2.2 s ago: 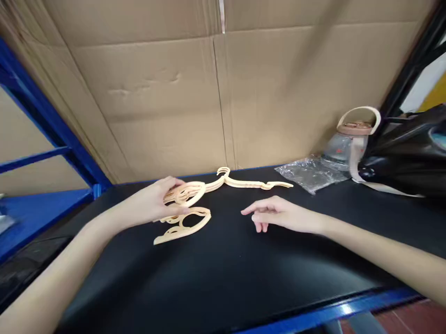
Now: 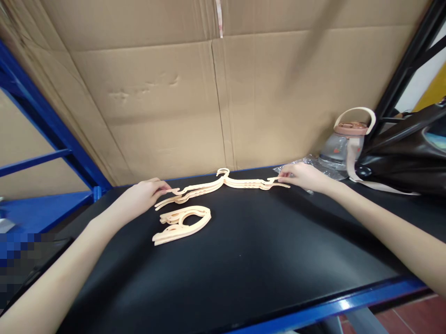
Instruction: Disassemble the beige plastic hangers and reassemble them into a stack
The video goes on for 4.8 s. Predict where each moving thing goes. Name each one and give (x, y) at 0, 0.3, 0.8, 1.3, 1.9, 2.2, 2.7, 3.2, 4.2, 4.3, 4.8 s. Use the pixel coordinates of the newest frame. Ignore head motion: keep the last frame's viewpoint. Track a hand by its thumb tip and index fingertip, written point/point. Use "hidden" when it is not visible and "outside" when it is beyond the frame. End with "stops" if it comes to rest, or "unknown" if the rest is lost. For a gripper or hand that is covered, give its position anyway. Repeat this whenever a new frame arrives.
beige folding plastic hanger: (225, 178) (222, 154) (232, 176) (241, 203) (243, 212) (246, 188) (246, 173) (236, 180) (251, 230) (251, 232) (233, 207)
left hand: (169, 189)/(170, 193) (163, 178)/(165, 180) (158, 169)/(158, 163) (177, 173)/(176, 171) (193, 185)/(188, 186) (214, 202)/(209, 205) (222, 210)/(220, 207) (192, 180)/(190, 189) (242, 233)/(239, 226) (243, 239)/(243, 233) (233, 214)/(230, 217)
right hand: (279, 179)/(281, 182) (283, 161)/(286, 166) (302, 139)/(301, 146) (281, 157)/(284, 167) (266, 211)/(267, 212) (268, 195)/(268, 197) (267, 188)/(265, 189) (269, 189)/(265, 174) (252, 213)/(255, 211) (252, 216)/(252, 215) (252, 211)/(241, 197)

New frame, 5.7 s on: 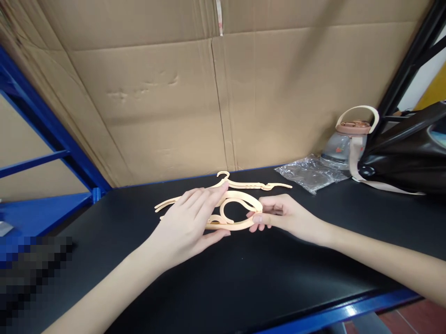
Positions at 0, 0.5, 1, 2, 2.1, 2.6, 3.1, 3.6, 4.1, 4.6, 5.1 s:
beige folding plastic hanger: (233, 210) (183, 208) (187, 217) (187, 216) (184, 220) stops
beige folding plastic hanger: (226, 181) (226, 181) (226, 181) (226, 181) (226, 181) (226, 181) (226, 163) (232, 174) (249, 204) (245, 218) (247, 216)
left hand: (228, 230)/(231, 185) (183, 215)/(189, 192) (184, 230)/(194, 208) (190, 225)/(194, 197) (186, 206)/(186, 188) (170, 202)/(171, 201) (170, 190)/(166, 191) (151, 165)/(153, 167) (164, 162)/(169, 166) (211, 199)/(216, 213) (227, 223)/(225, 225)
right hand: (252, 219)/(248, 223) (256, 206)/(252, 212) (258, 198)/(255, 205) (268, 189)/(265, 187) (269, 188)/(266, 183) (277, 186)/(275, 187) (281, 172)/(282, 175) (297, 158)/(299, 157) (301, 144)/(296, 149) (270, 196)/(269, 201) (265, 216)/(268, 221)

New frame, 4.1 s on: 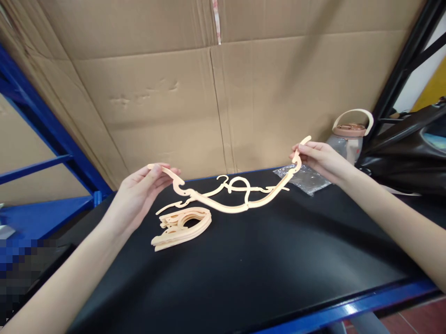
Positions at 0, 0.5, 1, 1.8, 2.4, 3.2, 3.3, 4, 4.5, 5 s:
beige folding plastic hanger: (246, 206) (243, 218) (246, 218) (248, 222) (252, 220) (241, 243) (240, 244) (227, 210) (235, 211) (232, 214)
left hand: (165, 166)/(170, 170) (210, 201)/(216, 214) (227, 224)/(225, 226) (227, 229)/(228, 228) (226, 228)/(226, 226) (233, 225)/(233, 223) (235, 228)/(234, 227) (204, 192)/(203, 196) (210, 198)/(207, 200) (230, 214)/(218, 202)
right hand: (297, 147)/(293, 152) (267, 198)/(267, 203) (264, 217)/(267, 222) (265, 218)/(264, 216) (264, 207)/(265, 211) (254, 242)/(244, 220) (253, 244)/(244, 222) (286, 173)/(280, 189) (256, 210)/(241, 206) (253, 214)/(260, 227)

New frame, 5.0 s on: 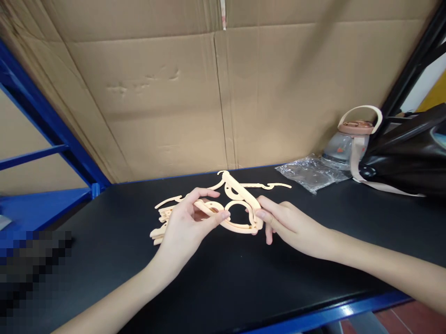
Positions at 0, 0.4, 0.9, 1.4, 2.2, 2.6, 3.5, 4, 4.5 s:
beige folding plastic hanger: (235, 210) (236, 211) (237, 209) (238, 210) (240, 211) (237, 228) (202, 218) (187, 213) (188, 211)
left hand: (232, 210)/(219, 197) (236, 225)/(215, 174) (229, 226)/(226, 185) (225, 225)/(230, 203) (227, 229)/(235, 213) (228, 250)/(241, 209) unknown
right hand: (256, 211)/(263, 224) (252, 224)/(247, 214) (253, 220)/(241, 201) (254, 220)/(242, 203) (254, 220)/(246, 209) (252, 235)/(238, 220) (270, 184)/(265, 182) (270, 186)/(269, 187) (268, 189)/(264, 185)

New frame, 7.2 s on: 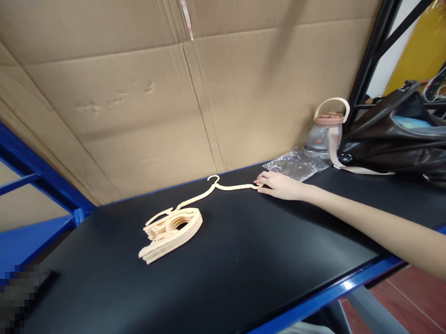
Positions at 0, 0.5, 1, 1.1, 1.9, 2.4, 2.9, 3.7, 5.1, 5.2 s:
beige folding plastic hanger: (215, 185) (215, 185) (215, 185) (215, 185) (212, 164) (222, 185) (238, 210) (239, 213) (228, 176) (237, 193)
right hand: (259, 189)/(254, 185) (258, 189)/(254, 186) (260, 187)/(255, 180) (263, 185)/(260, 180) (269, 171)/(268, 173) (284, 138)/(283, 143) (256, 185)/(264, 192) (255, 217)/(266, 213) (262, 170)/(261, 175) (262, 167)/(262, 174)

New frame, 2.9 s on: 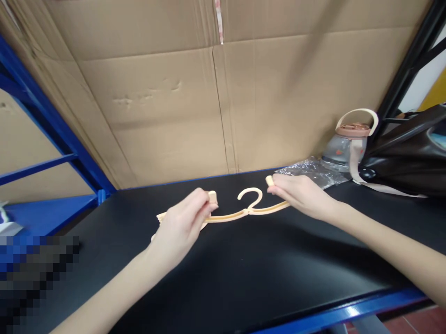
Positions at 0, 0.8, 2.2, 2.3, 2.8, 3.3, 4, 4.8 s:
beige folding plastic hanger: (249, 211) (248, 214) (242, 175) (249, 194) (247, 230) (238, 222) (238, 213) (180, 194)
left hand: (212, 202)/(211, 214) (216, 210)/(221, 212) (216, 204)/(211, 210) (221, 211)/(214, 218) (242, 227)/(240, 230) (239, 221)/(230, 226) (232, 229)/(215, 174) (186, 210)/(191, 184)
right hand: (271, 188)/(277, 196) (264, 220)/(276, 218) (279, 174)/(276, 178) (279, 170)/(278, 177) (255, 217)/(262, 224) (252, 246)/(241, 213) (255, 225)/(239, 209) (258, 207)/(247, 207)

